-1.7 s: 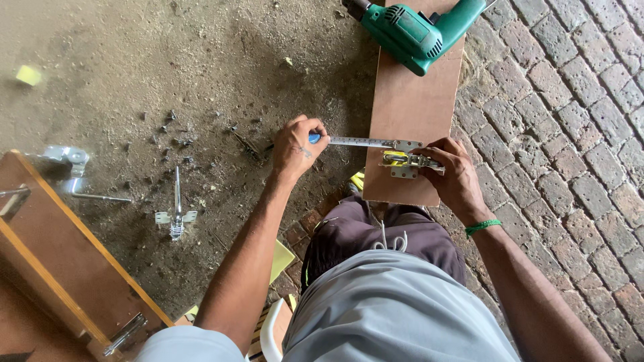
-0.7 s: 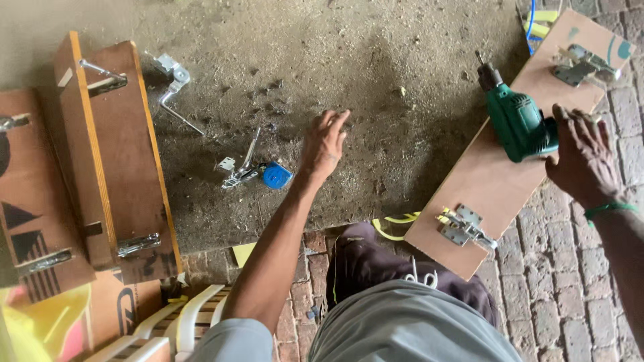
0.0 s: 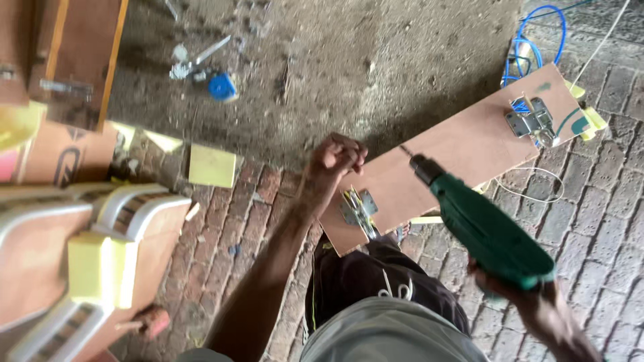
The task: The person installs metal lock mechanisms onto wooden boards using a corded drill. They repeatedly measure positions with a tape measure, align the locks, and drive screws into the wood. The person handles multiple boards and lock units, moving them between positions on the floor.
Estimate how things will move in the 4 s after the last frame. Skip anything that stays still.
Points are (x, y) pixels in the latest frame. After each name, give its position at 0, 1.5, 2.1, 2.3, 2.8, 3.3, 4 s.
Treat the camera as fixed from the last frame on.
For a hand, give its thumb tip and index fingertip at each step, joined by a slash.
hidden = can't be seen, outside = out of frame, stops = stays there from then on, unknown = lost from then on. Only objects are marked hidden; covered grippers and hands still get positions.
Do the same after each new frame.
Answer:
green corded drill: (488, 233) (480, 253) (469, 237) (468, 237) (446, 239) (434, 228) (514, 210)
left hand: (354, 155)/(354, 155) (341, 177)/(317, 157) (363, 212)/(354, 205) (363, 213)/(352, 206) (363, 218)/(348, 211) (361, 216)/(348, 208) (285, 113)/(280, 106)
right hand: (483, 283)/(483, 255) (491, 300)/(480, 269) (490, 276)/(492, 240) (488, 275)/(486, 244) (458, 274)/(456, 214) (465, 260)/(439, 198) (520, 253)/(514, 211)

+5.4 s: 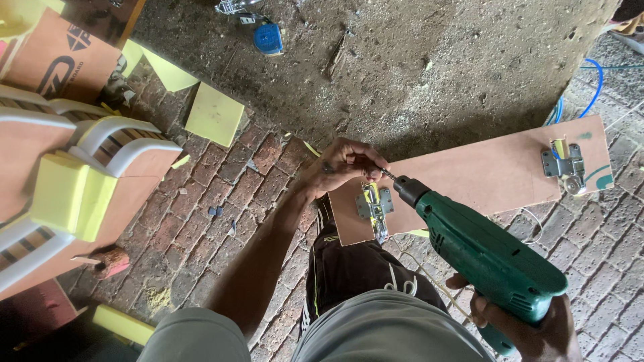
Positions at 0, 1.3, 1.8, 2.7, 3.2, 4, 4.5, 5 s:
green corded drill: (488, 256) (437, 243) (417, 247) (398, 235) (484, 230) (473, 290) (467, 309) (450, 275)
left hand: (377, 169)/(384, 166) (372, 211)/(364, 208) (371, 211)/(360, 205) (371, 215)/(366, 202) (329, 103)/(321, 107) (390, 180)/(391, 192) (399, 204)/(400, 219) (360, 210)/(346, 198)
right hand: (486, 309)/(482, 265) (452, 277)/(449, 220) (431, 283)/(420, 211) (434, 271)/(404, 209) (480, 268)/(488, 233) (464, 334)/(482, 280) (464, 348)/(491, 292) (454, 313)/(469, 262)

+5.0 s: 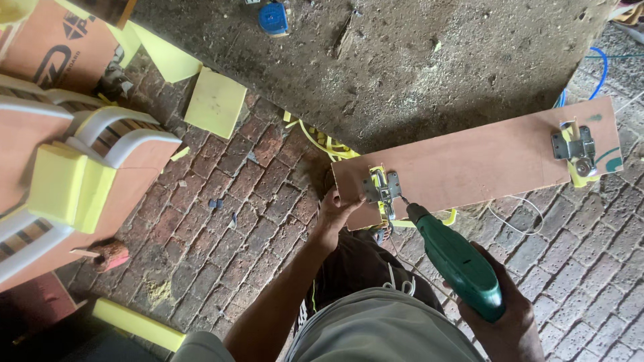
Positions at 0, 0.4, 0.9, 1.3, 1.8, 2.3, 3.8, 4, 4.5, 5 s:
green corded drill: (459, 261) (447, 266) (444, 247) (482, 222) (515, 278) (494, 273) (438, 260) (433, 261) (414, 257) (438, 278)
wooden board with locks: (478, 161) (479, 167) (476, 172) (479, 161) (485, 166) (485, 166) (474, 163) (477, 166) (476, 174) (479, 162)
left hand: (365, 199)/(350, 187) (377, 201)/(369, 199) (377, 209)/(355, 202) (375, 196)/(359, 189) (353, 93)/(354, 92) (393, 190)/(395, 187) (381, 216)/(375, 205) (382, 216)/(377, 207) (384, 222)/(381, 220) (372, 211)/(343, 191)
right hand: (463, 299)/(478, 248) (450, 308)/(467, 243) (435, 274)/(449, 208) (477, 255)/(480, 229) (503, 314)/(510, 276) (485, 324)/(491, 277) (446, 296)/(451, 240) (438, 297)/(447, 239) (412, 288)/(423, 231) (448, 310)/(447, 241)

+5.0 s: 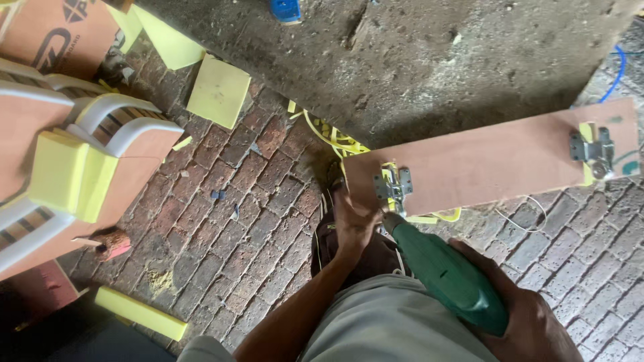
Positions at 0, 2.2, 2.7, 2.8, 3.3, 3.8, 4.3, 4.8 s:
green corded drill: (450, 277) hidden hidden (515, 254) (512, 258) (522, 264) outside (550, 331)
wooden board with locks: (493, 159) outside outside stops
metal lock mechanism: (393, 185) outside outside stops
slotted wooden board: hidden outside outside outside outside outside (512, 167) (485, 153)
left hand: (380, 206)/(351, 186) outside outside outside outside outside (423, 193)/(452, 179) (358, 152)/(340, 142)

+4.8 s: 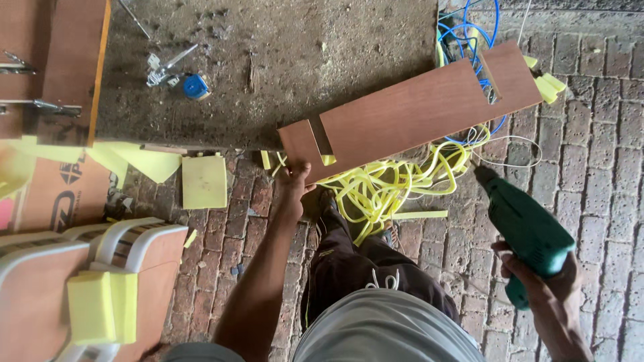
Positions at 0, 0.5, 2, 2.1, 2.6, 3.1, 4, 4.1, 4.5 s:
green corded drill: (528, 226) (444, 129) (417, 141) stops
blue tape measure: (195, 86) (195, 86) (195, 86) (195, 86) (195, 86) (195, 86) (195, 86) (195, 86) (206, 102)
slotted wooden board: (408, 114) (411, 114) (412, 130) (411, 135) (410, 144) (406, 152) (399, 159) (399, 159) (397, 152)
metal lock mechanism with straight lever: (161, 73) (161, 73) (142, 49) (208, 69) (348, 178) (355, 191) (352, 193) (352, 193) (340, 176)
left hand: (306, 164)/(292, 164) (330, 181)/(320, 183) (154, 50)/(150, 48) (216, 71)/(215, 69) (346, 175)/(351, 174) (344, 190)/(358, 183) (342, 193)/(359, 185) (343, 193)/(361, 184) (236, 126)/(231, 100)
right hand: (507, 255)/(525, 225) (437, 162)/(463, 108) (359, 208)/(362, 200) (356, 207)/(364, 198) (358, 214)/(369, 204) (354, 223)/(368, 206) (354, 224)/(367, 207) (354, 225)/(368, 208) (399, 248)/(412, 238)

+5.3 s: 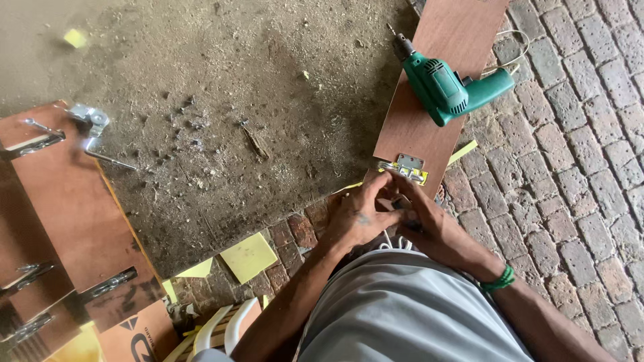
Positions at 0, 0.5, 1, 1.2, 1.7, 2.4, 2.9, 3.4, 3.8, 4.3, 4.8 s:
blue tape measure: (384, 204) (503, 203) (517, 191) (503, 189) (498, 193) (496, 194) (494, 194) (494, 195) (495, 195) (494, 195) (490, 218)
left hand: (407, 209)/(393, 186) (437, 186)/(419, 180) (395, 188)/(398, 163) (393, 187)/(398, 170) (386, 183)/(398, 171) stops
right hand: (397, 228)/(392, 172) (480, 206)/(472, 202) (492, 191)/(498, 203) (481, 187)/(488, 200) (474, 190)/(484, 205) (474, 192)/(480, 203) (473, 191)/(478, 203) (472, 192)/(479, 204) (472, 192)/(477, 201) (472, 192)/(478, 203) (470, 216)/(477, 230)

